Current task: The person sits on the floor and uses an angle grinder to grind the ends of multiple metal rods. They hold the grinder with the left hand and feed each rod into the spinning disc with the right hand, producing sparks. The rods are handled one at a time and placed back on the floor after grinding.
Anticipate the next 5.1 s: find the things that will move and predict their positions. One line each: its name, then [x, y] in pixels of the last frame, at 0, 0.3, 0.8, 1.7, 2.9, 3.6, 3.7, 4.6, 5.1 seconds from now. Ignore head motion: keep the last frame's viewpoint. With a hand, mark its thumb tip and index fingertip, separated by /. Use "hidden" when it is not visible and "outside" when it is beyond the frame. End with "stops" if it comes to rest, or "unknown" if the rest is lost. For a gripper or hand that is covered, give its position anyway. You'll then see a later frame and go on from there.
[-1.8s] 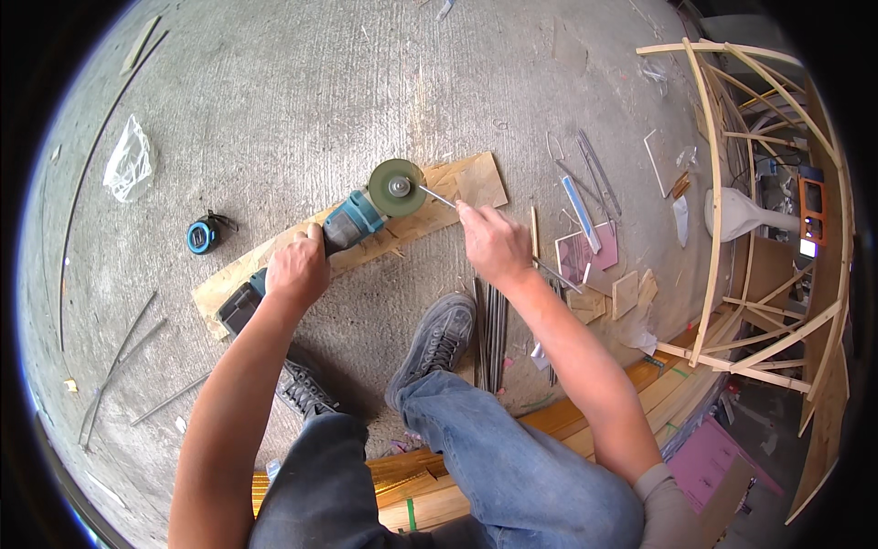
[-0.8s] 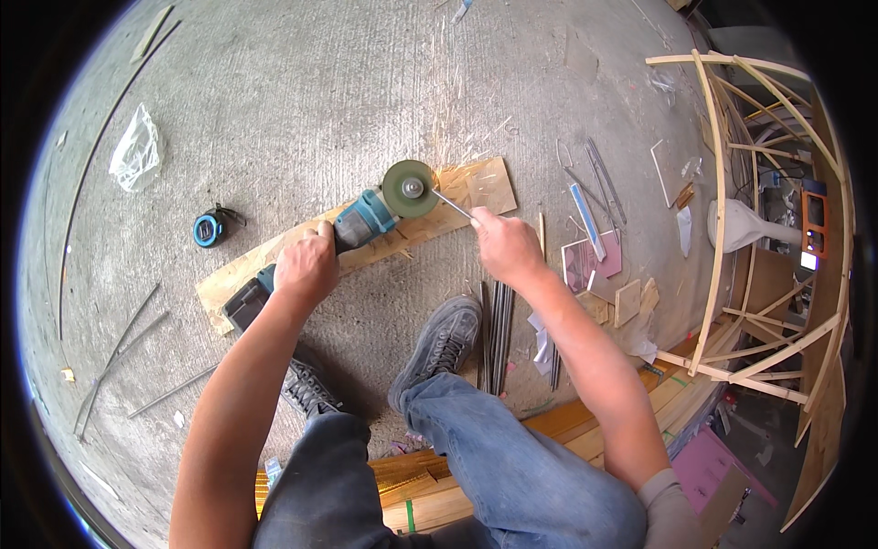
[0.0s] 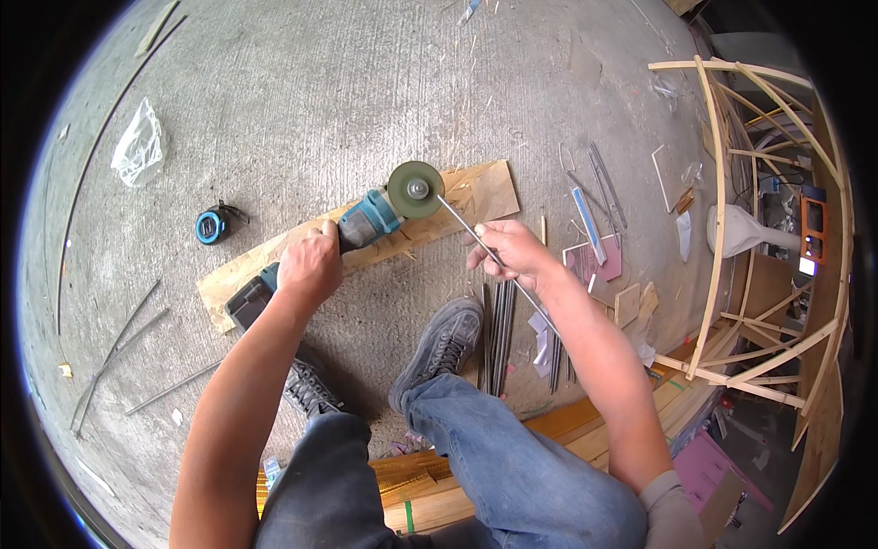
thin metal rod: [501, 265] [496, 273] [532, 277] [529, 280] [512, 239] [510, 243] [509, 243] [509, 249] [508, 251]
right hand: [479, 228]/[467, 242] [484, 234]/[470, 245] [533, 301]/[524, 292] [519, 261]/[521, 260] [485, 223]/[482, 210] [487, 231]/[477, 215] [487, 231]/[477, 215] [481, 229]/[479, 223] [479, 228]/[482, 229]

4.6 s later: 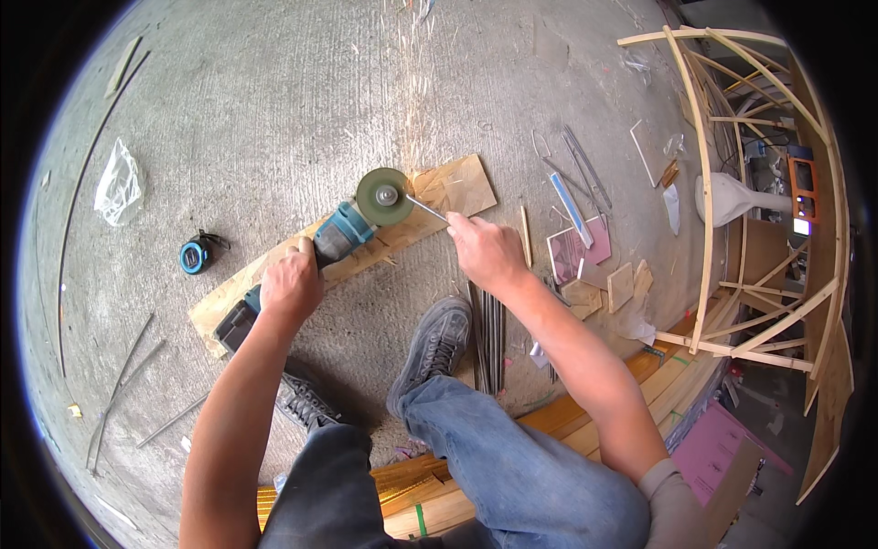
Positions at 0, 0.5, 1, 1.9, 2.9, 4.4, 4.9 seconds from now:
teal angle grinder: [320, 248] [321, 248] [319, 249] [314, 250] [313, 251] [286, 249] [308, 252]
thin metal rod: hidden hidden hidden hidden [485, 248] [467, 271] [485, 241]
right hand: [456, 228]/[454, 222] [454, 226]/[458, 227] [451, 223]/[456, 232] [498, 323]/[503, 323] [459, 234]/[464, 228] [448, 241]/[444, 253] [462, 222]/[458, 213]

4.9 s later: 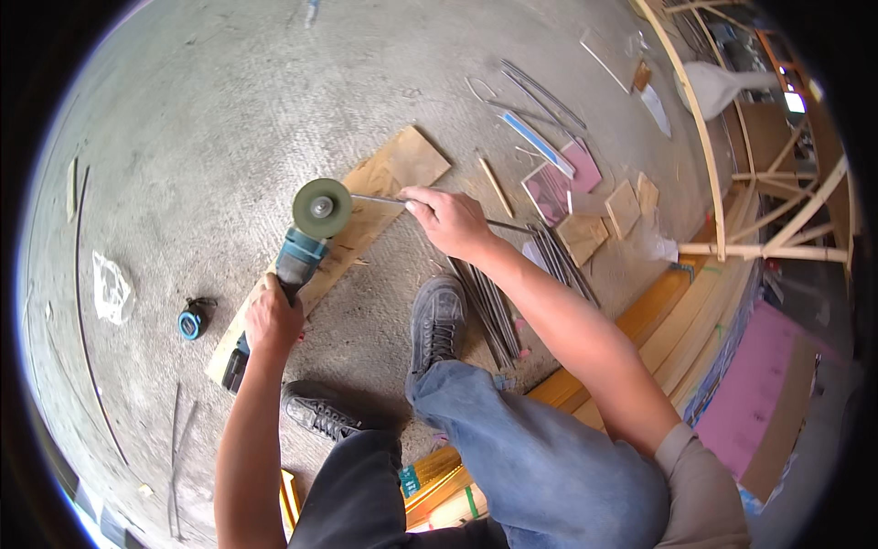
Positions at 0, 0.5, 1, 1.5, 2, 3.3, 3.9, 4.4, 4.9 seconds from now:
thin metal rod: [443, 211] [445, 200] [443, 204] [446, 211] [445, 212] [449, 223] [447, 241] [469, 184] [432, 124]
right hand: [410, 202]/[406, 193] [410, 199]/[398, 191] [415, 204]/[396, 194] [411, 210]/[399, 197] [405, 210]/[400, 199] [404, 207]/[409, 216] [416, 217]/[402, 227] [436, 182]/[430, 164] [387, 166]/[393, 167]

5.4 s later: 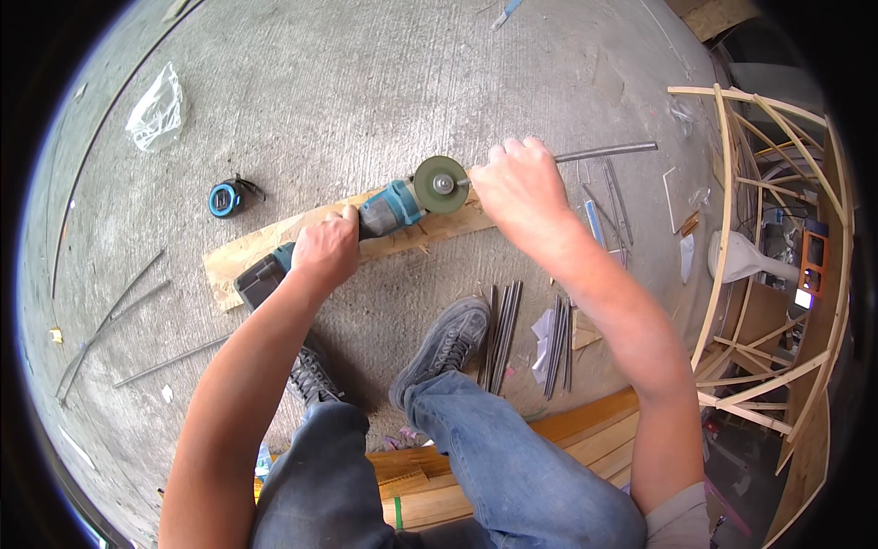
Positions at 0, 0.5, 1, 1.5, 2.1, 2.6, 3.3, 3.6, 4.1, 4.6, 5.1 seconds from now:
thin metal rod: [556, 159] [543, 145] [605, 252] [559, 294] [523, 278] [516, 259] [532, 239] [533, 242] [534, 247] [530, 254] [532, 258]
right hand: [495, 183]/[499, 186] [487, 181]/[492, 186] [625, 222]/[620, 207] [534, 291]/[534, 286] [512, 265]/[514, 250] [500, 239]/[503, 235] [507, 223]/[505, 217] [507, 224]/[503, 216] [508, 233]/[506, 220] [505, 240]/[502, 225] [505, 233]/[508, 235]

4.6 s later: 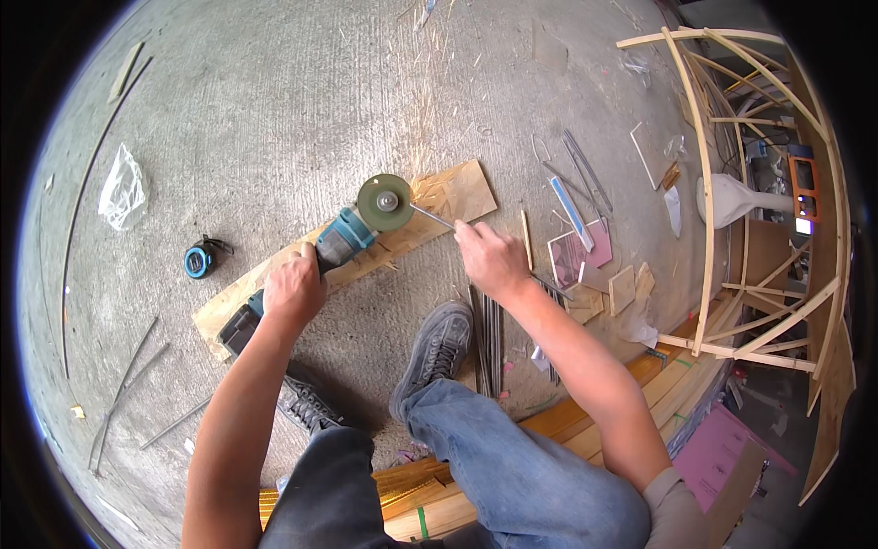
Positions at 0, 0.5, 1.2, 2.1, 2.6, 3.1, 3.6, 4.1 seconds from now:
thin metal rod: [494, 248] [495, 252] [494, 253] [483, 272] hidden hidden hidden hidden
thin metal rod: hidden hidden hidden hidden hidden [506, 339] [513, 276] [485, 238]
right hand: [466, 239]/[460, 225] [462, 233]/[466, 234] [458, 229]/[466, 234] [459, 238]/[449, 255] [513, 323]/[522, 317] [504, 331]/[508, 331] [493, 258]/[496, 255] [457, 223]/[463, 217]

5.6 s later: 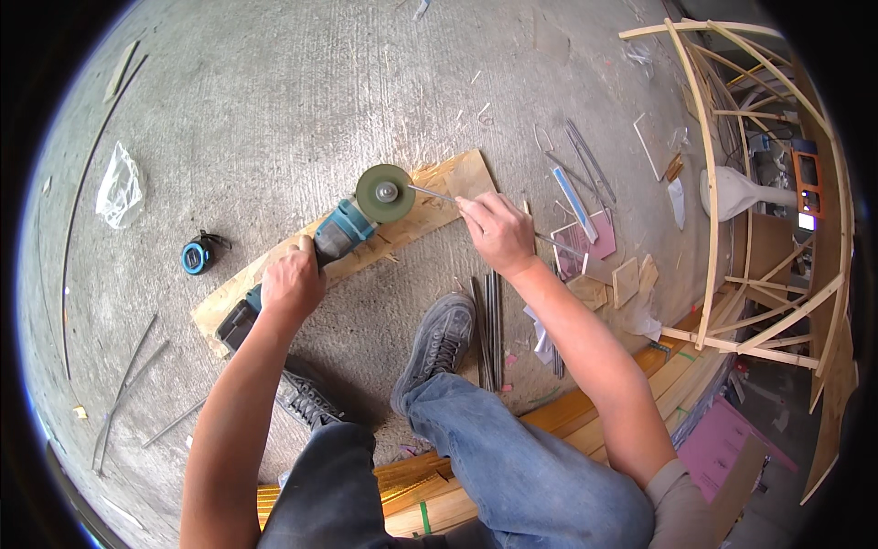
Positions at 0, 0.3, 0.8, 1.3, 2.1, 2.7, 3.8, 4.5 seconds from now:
thin metal rod: [499, 222] [501, 226] [507, 236] [501, 239] [501, 238] [495, 248] [573, 205] [507, 264]
right hand: [466, 209]/[463, 205] [468, 213]/[463, 206] [468, 220]/[462, 209] [462, 224]/[462, 215] [465, 220]/[471, 222] [460, 224]/[463, 240] [554, 230]/[540, 197] [488, 247]/[486, 240]

